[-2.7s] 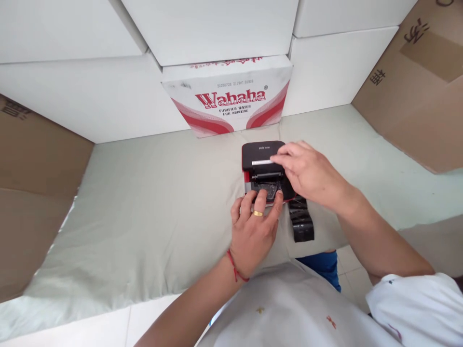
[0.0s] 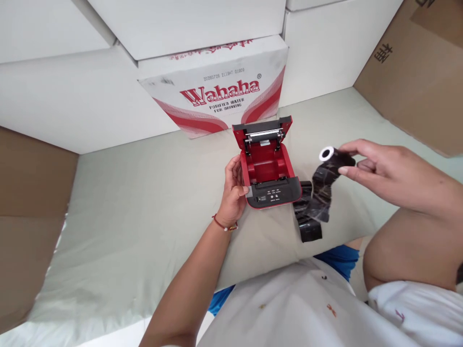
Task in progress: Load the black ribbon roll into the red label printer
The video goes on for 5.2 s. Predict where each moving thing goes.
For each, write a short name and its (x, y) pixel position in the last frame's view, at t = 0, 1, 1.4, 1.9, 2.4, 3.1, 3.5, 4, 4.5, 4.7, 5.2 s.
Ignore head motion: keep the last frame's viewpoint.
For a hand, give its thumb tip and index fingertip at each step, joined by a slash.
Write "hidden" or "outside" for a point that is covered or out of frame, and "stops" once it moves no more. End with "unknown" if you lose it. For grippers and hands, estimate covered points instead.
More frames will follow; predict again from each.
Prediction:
black ribbon roll: (334, 162) (337, 180) (339, 190) stops
black ribbon roll: (305, 195) (318, 176) (264, 167) (262, 167) (266, 171) (266, 171) (266, 171) hidden hidden hidden hidden
left hand: (250, 188)/(240, 157) (250, 187)/(241, 158) (249, 187)/(241, 160) (250, 187)/(241, 160) (250, 187)/(241, 161) (264, 201)/(240, 169) (264, 200)/(233, 168) (263, 200)/(245, 173) (264, 203)/(245, 178) (256, 200)/(244, 177) (249, 188)/(227, 159)
right hand: (338, 171)/(337, 164) (320, 185)/(305, 171) (278, 166)/(272, 162) (273, 160)/(266, 159) (282, 199)/(269, 196) (288, 202)/(272, 194) (273, 136)/(268, 104) (281, 181)/(269, 173) (279, 189)/(266, 182) (267, 215)/(257, 203) (272, 216)/(258, 208)

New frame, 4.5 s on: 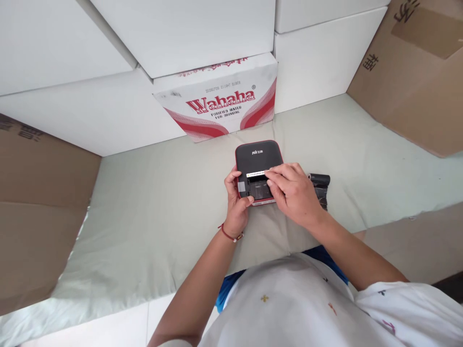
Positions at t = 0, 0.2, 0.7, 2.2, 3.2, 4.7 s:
black ribbon roll: hidden hidden hidden (281, 166) (324, 193) (291, 181)
left hand: (254, 198)/(240, 177) (247, 195)/(239, 176) (243, 185)/(224, 160) (243, 185)/(237, 167) (243, 185)/(237, 168) (272, 205)/(278, 196)
right hand: (268, 185)/(257, 180) (256, 208)/(248, 198) (261, 209)/(249, 203) (283, 170)/(281, 164) (326, 191)/(317, 189) (265, 129)/(257, 117)

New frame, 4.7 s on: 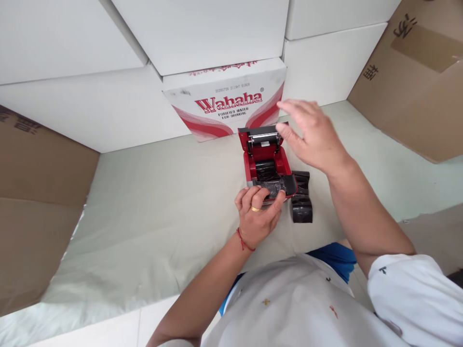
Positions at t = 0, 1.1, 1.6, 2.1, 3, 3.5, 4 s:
black ribbon roll: (265, 170) (265, 170) (265, 170) (265, 170) (332, 167) (328, 177) (328, 177)
black ribbon roll: (300, 182) (300, 182) (300, 182) (300, 182) (300, 182) (303, 181) (309, 170)
left hand: (279, 204)/(286, 195) (258, 202)/(267, 189) (252, 182)/(232, 156) (251, 184)/(242, 163) (251, 184)/(244, 164) stops
right hand: (277, 128)/(268, 116) (282, 194)/(262, 190) (281, 205)/(259, 201) (280, 175)/(265, 174) (333, 169)/(326, 166) (301, 178)/(290, 175) (308, 171)/(299, 162)

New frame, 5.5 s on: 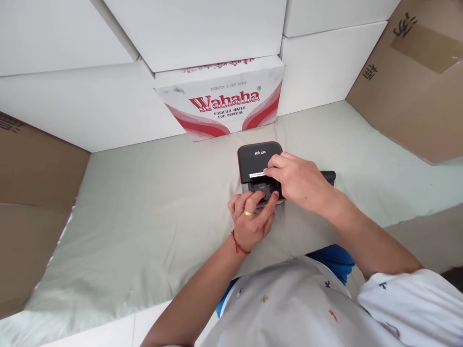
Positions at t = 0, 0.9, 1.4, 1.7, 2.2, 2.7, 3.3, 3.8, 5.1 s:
black ribbon roll: (328, 178) (328, 178) (328, 178) (328, 178) (328, 178) (328, 178) (328, 178) (305, 192) (263, 172)
black ribbon roll: hidden hidden hidden (263, 171) (260, 170) (307, 167) (324, 177) hidden (297, 218)
left hand: (266, 203)/(278, 193) (246, 186)/(240, 171) (245, 185)/(227, 157) (247, 185)/(231, 159) (249, 183)/(241, 162) (248, 183)/(241, 163) (243, 181)/(241, 167) (238, 183)/(235, 176) (278, 206)/(284, 186)
right hand: (279, 176)/(268, 179) (276, 210)/(253, 201) (275, 210)/(249, 204) (276, 208)/(252, 206) (267, 164)/(262, 166) (304, 173)/(297, 166) (330, 177)/(319, 168) (312, 194)/(291, 185) (262, 149)/(252, 149)

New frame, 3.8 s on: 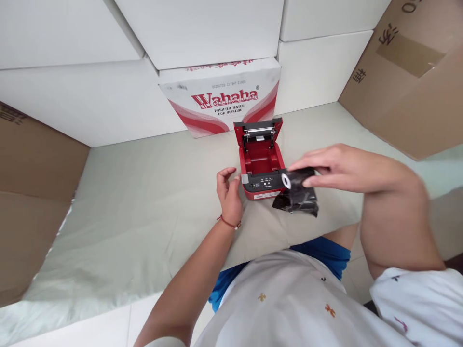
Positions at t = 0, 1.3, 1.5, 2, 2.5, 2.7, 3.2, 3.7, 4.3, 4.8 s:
black ribbon roll: (299, 180) (260, 164) (260, 164) (260, 164) hidden hidden hidden hidden (260, 168) (259, 168)
left hand: (236, 176)/(233, 170) (275, 196)/(280, 178) (274, 198)/(281, 179) (275, 204)/(282, 183) (276, 204)/(281, 188) (277, 203)/(280, 187) (243, 181)/(239, 164) (248, 178)/(231, 147) (248, 177)/(236, 152) (243, 177)/(239, 156)
right hand: (305, 181)/(287, 175) (260, 142)/(250, 143) (278, 124)/(255, 118) (279, 143)/(262, 150) (277, 174)/(271, 179) (279, 169)/(269, 174) (279, 195)/(257, 190) (278, 197)/(257, 191) (268, 160)/(262, 158) (263, 167)/(257, 164)

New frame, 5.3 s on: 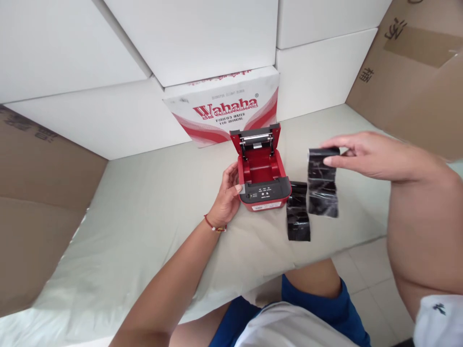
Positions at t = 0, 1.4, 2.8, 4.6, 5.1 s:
black ribbon roll: (297, 194) (266, 168) hidden (259, 176) (257, 174)
left hand: (241, 185)/(239, 164) (247, 209)/(241, 185) (258, 210)/(272, 200) (242, 186)/(227, 157) (241, 186)/(236, 160)

